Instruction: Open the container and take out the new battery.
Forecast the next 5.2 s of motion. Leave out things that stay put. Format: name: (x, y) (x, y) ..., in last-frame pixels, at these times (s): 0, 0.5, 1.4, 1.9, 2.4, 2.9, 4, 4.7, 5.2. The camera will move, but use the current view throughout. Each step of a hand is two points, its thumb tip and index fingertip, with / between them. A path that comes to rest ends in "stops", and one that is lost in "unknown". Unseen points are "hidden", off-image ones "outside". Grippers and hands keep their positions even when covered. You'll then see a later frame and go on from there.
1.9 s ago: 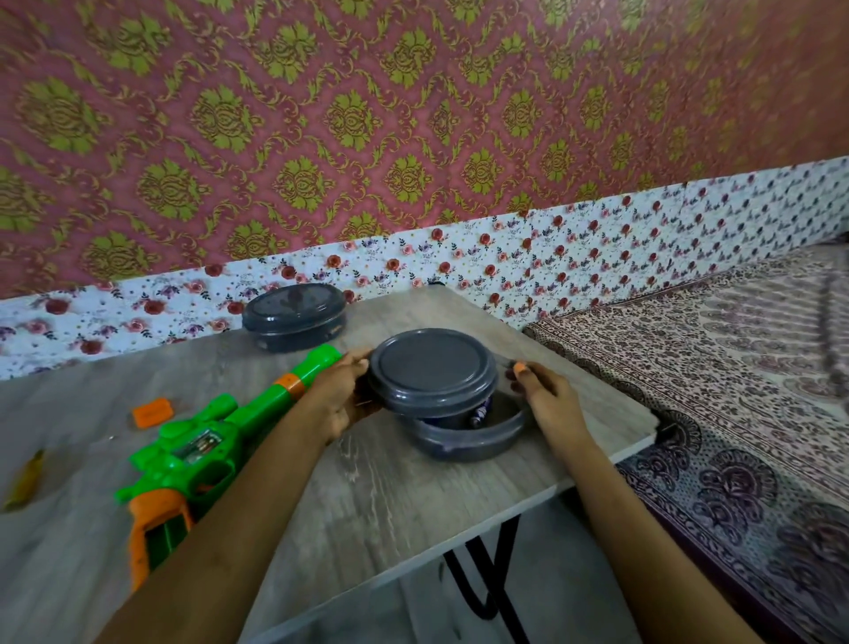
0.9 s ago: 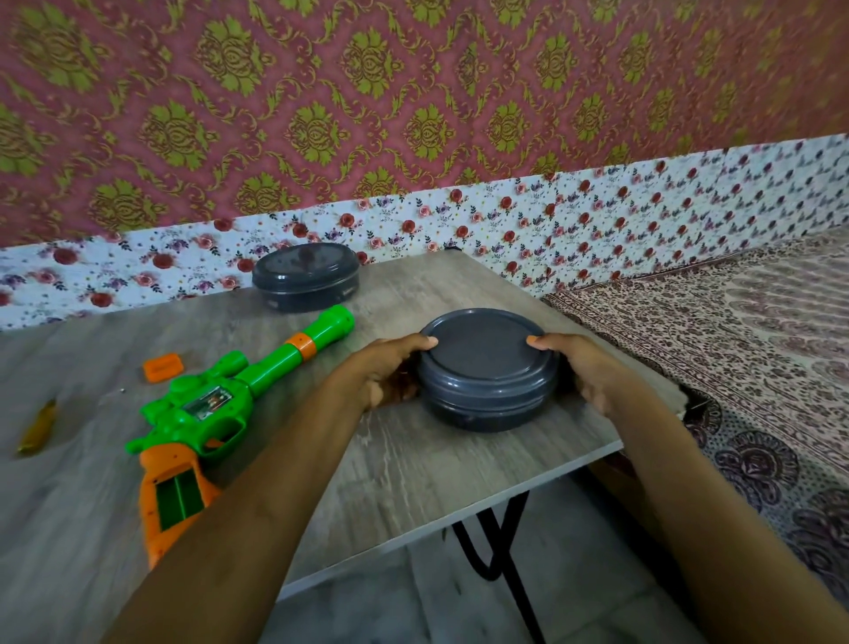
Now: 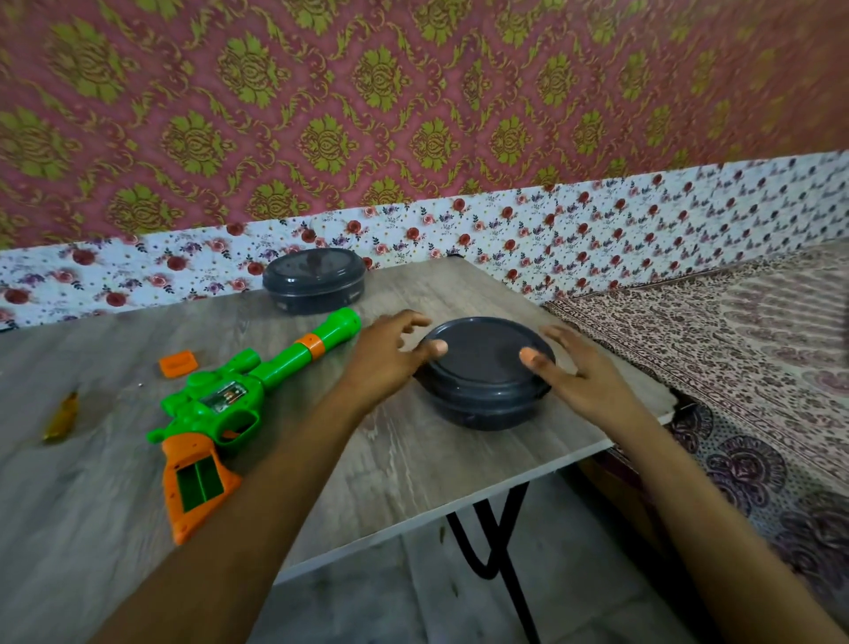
small grey container base: (483, 409) (450, 350) (421, 270) (428, 269) stops
small dark grey lid: (483, 355) (453, 307) (422, 246) stops
large translucent container base: (316, 296) (316, 296) (316, 296) (321, 292) (340, 278) (461, 355) (487, 402) (483, 402) (472, 367)
large dark grey lid: (313, 270) (313, 270) (313, 270) (317, 265) (337, 244) (457, 304) (479, 342) (484, 344) (443, 230)
left hand: (444, 341)/(431, 321) (425, 341)/(436, 314) (405, 275)/(408, 248) (299, 266)/(271, 269) (314, 249)/(307, 253) (421, 315)/(416, 312) (452, 397)/(466, 358) (463, 395)/(497, 345) (421, 264)/(411, 240)
right hand: (518, 351)/(537, 320) (465, 348)/(485, 299) (428, 271)/(448, 246) (350, 261)/(355, 267) (370, 240)/(381, 250) (505, 305)/(511, 312) (456, 419)/(559, 336) (460, 412)/(564, 337) (516, 347)/(551, 325)

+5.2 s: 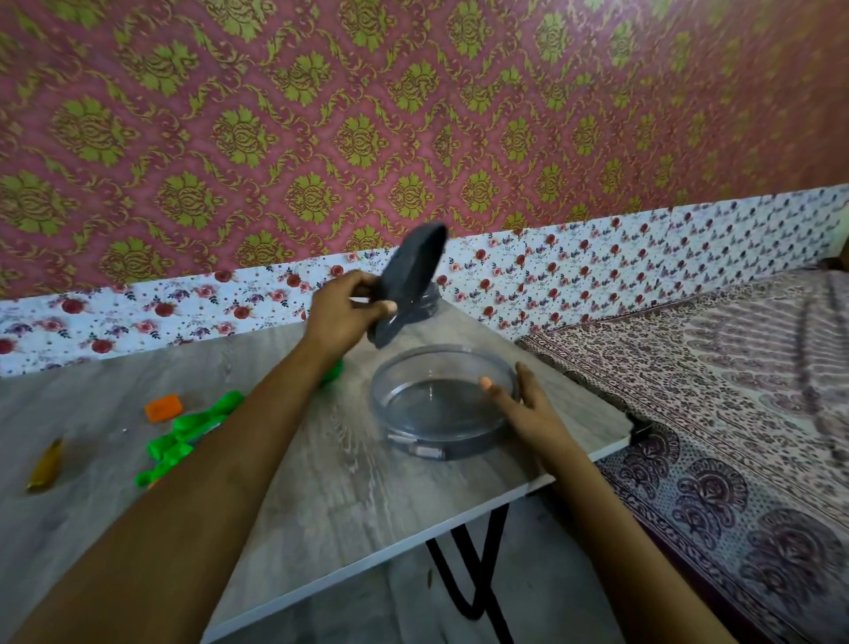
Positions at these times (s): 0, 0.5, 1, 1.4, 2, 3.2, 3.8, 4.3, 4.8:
large translucent container base: (443, 401) (459, 414) stops
large dark grey lid: (409, 281) (395, 334) (409, 348) stops
AA battery: hidden hidden hidden hidden hidden (436, 407) (426, 372) (416, 370) (284, 347)
AA battery: (427, 451) (427, 451) (427, 451) (427, 451) (427, 451) hidden (465, 359) (436, 373) (260, 371)
AA battery: hidden (515, 406) (515, 406) (515, 406) hidden hidden (481, 362) (457, 371) (315, 374)
left hand: (394, 308)/(385, 287) (372, 338)/(355, 332) (383, 370)/(371, 368) (443, 423)/(450, 414) (442, 428)/(447, 427) (427, 419)/(429, 407) (416, 366)/(432, 362) (408, 362)/(410, 349) (274, 359)/(263, 358)
right hand: (483, 381)/(516, 360) (524, 381)/(517, 368) (523, 381)/(517, 367) (507, 370)/(504, 346) (501, 389)/(500, 382) (448, 426)/(455, 437) (474, 350)/(462, 355) (432, 348)/(425, 355) (302, 343)/(293, 351)

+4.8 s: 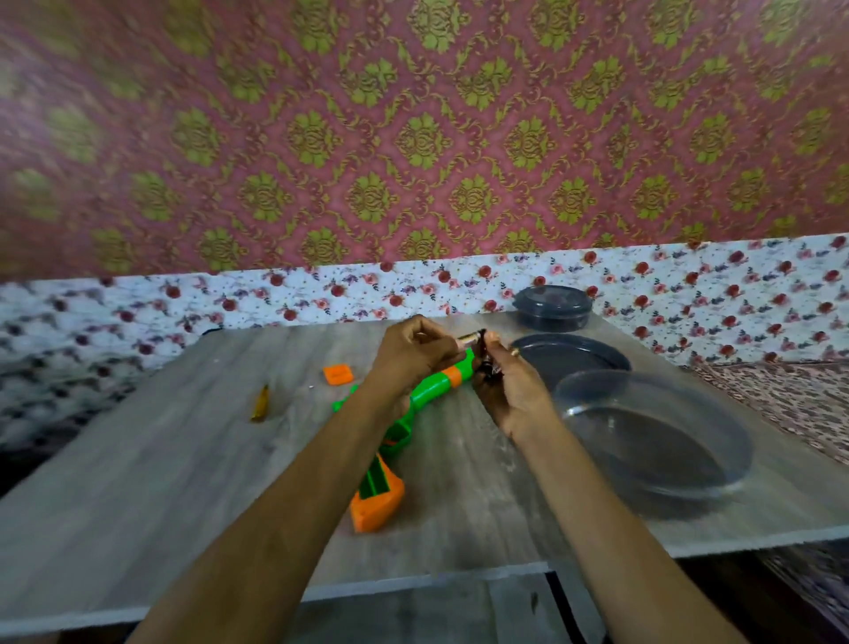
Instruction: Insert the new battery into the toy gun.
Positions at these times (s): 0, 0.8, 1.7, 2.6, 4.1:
green and orange toy gun: (402, 413) (384, 409) (356, 315) (357, 340) (369, 350)
AA battery: (468, 337) (430, 389) (436, 379) (372, 400) (373, 414)
AA battery: (484, 356) (439, 402) (449, 405) (393, 400) (398, 397)
AA battery: (491, 368) (444, 409) (451, 417) (398, 405) (406, 398)
left hand: (457, 347)/(451, 344) (378, 421)/(355, 406) (342, 337)/(352, 338) (345, 355)/(347, 356) (357, 362)/(372, 362)
right hand: (480, 336)/(474, 342) (430, 376)/(427, 381) (435, 374)/(429, 379) (360, 401)/(376, 399) (371, 422)/(380, 398)

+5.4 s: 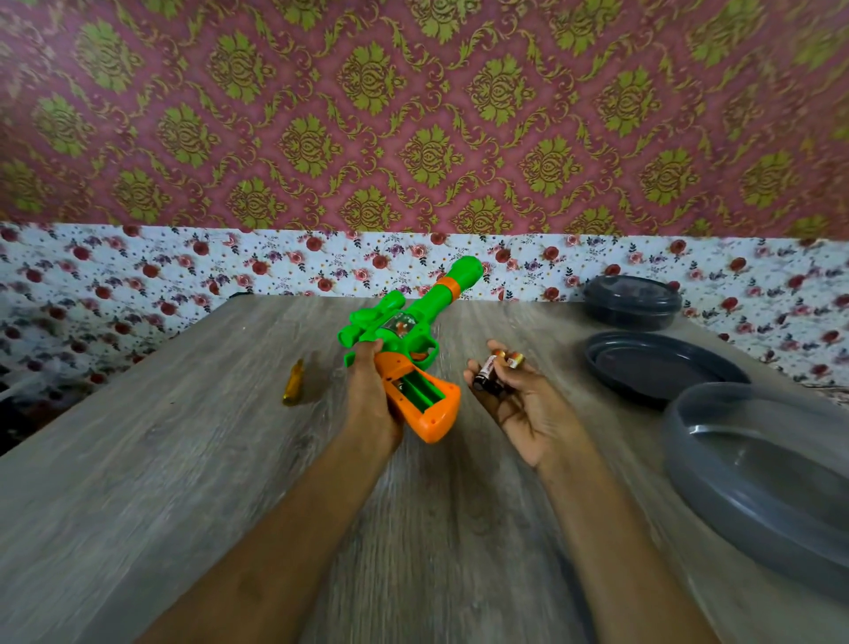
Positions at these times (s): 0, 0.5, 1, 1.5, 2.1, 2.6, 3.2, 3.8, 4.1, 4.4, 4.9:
green and orange toy gun: (403, 327) (400, 327) (392, 330) (394, 329) (413, 321) (414, 326) (432, 327) (423, 323) (422, 325) (419, 332) (409, 335)
AA battery: (487, 370) (462, 359) (420, 389) (413, 402) (416, 405) (411, 411) (416, 419) (414, 419) (415, 418) hidden hidden
AA battery: (511, 364) (512, 363) (460, 395) (467, 402) (474, 397) (479, 376) (435, 380) (430, 395) (428, 412) hidden hidden
left hand: (386, 336)/(394, 340) (385, 336)/(397, 339) (379, 341)/(396, 341) (380, 342)/(383, 343) (397, 339)/(395, 338) (397, 337)/(393, 331) (410, 342)/(413, 341) (401, 339)/(400, 336) (400, 340)/(402, 338) (395, 345)/(395, 346) (390, 349)/(390, 347)
right hand: (488, 363)/(483, 345) (480, 353)/(480, 352) (417, 393)/(425, 381) (421, 399)/(417, 398) (423, 416)/(447, 389) (472, 358)/(453, 355) (424, 379)/(432, 355) (417, 392)/(421, 381) (416, 393)/(420, 390) (416, 400)/(416, 401) (403, 421)/(416, 430)

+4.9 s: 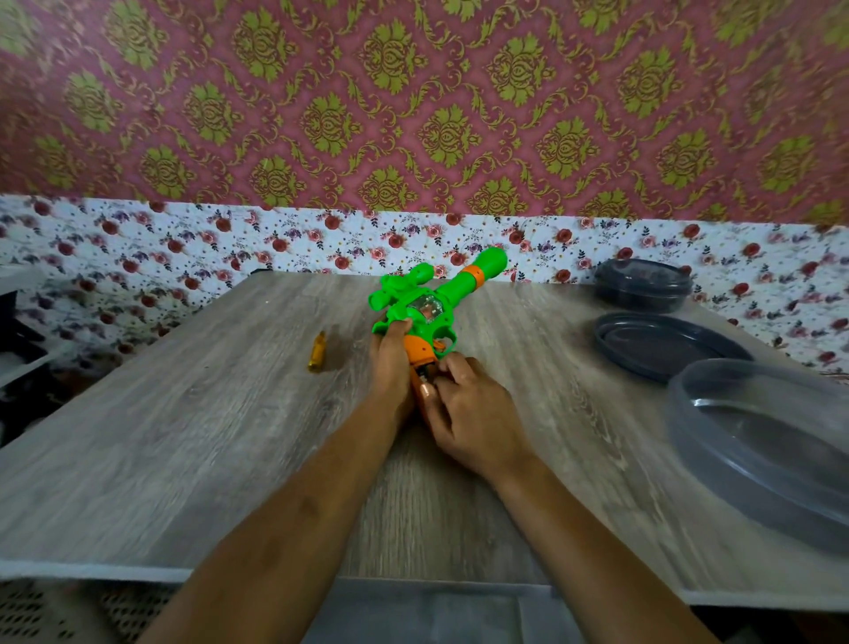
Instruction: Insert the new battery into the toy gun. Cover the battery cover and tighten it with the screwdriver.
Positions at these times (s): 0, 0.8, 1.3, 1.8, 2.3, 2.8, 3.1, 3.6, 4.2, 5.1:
green and orange toy gun: (427, 309) (497, 297) (515, 302) (505, 302) (512, 305) (509, 304) (513, 301) (518, 300) (518, 303) (505, 297)
orange battery cover: hidden (402, 330) (406, 331) (413, 331) (412, 345) (417, 345) (437, 365) (452, 379) (455, 383) (470, 396)
left hand: (409, 322)/(409, 320) (465, 323)/(463, 307) (410, 342)/(406, 325) (420, 349)/(407, 345) (402, 337)/(397, 354) (404, 345)/(406, 322) (426, 352)/(427, 319) (443, 369)/(442, 353) (444, 375)/(446, 353) (462, 377)/(462, 356)
right hand: (423, 386)/(434, 395) (470, 349)/(464, 340) (483, 350)/(485, 339) (475, 353)/(479, 345) (480, 356)/(483, 344) (478, 354)/(482, 344) (481, 351)/(484, 340) (483, 347)/(481, 336) (482, 354)/(481, 338) (469, 350)/(468, 329)

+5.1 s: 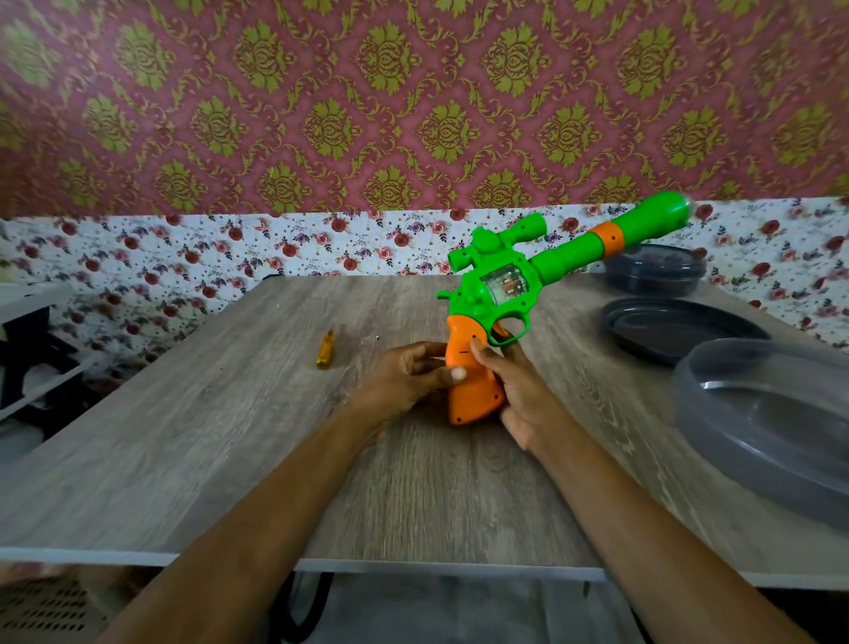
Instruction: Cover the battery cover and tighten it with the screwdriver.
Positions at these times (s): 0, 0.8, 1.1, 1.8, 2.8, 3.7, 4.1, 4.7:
green and orange toy gun: (504, 285) (512, 297) (518, 297) (516, 297) (520, 313) stops
tiny silver screw: (377, 337) hidden hidden hidden (460, 351) (466, 363) (467, 368) hidden
left hand: (463, 367)/(463, 346) (409, 344)/(412, 345) (365, 329)/(366, 329) (381, 338)/(378, 326) (455, 349)/(458, 349) (465, 366)/(468, 363) (467, 369)/(468, 361) (428, 348)/(444, 330)
right hand: (470, 340)/(469, 320) (470, 350)/(467, 335) (473, 348)/(476, 333) (471, 348)/(473, 333) (478, 346)/(477, 341) (475, 350)/(474, 345) (475, 352)/(475, 348) (481, 346)/(483, 338)

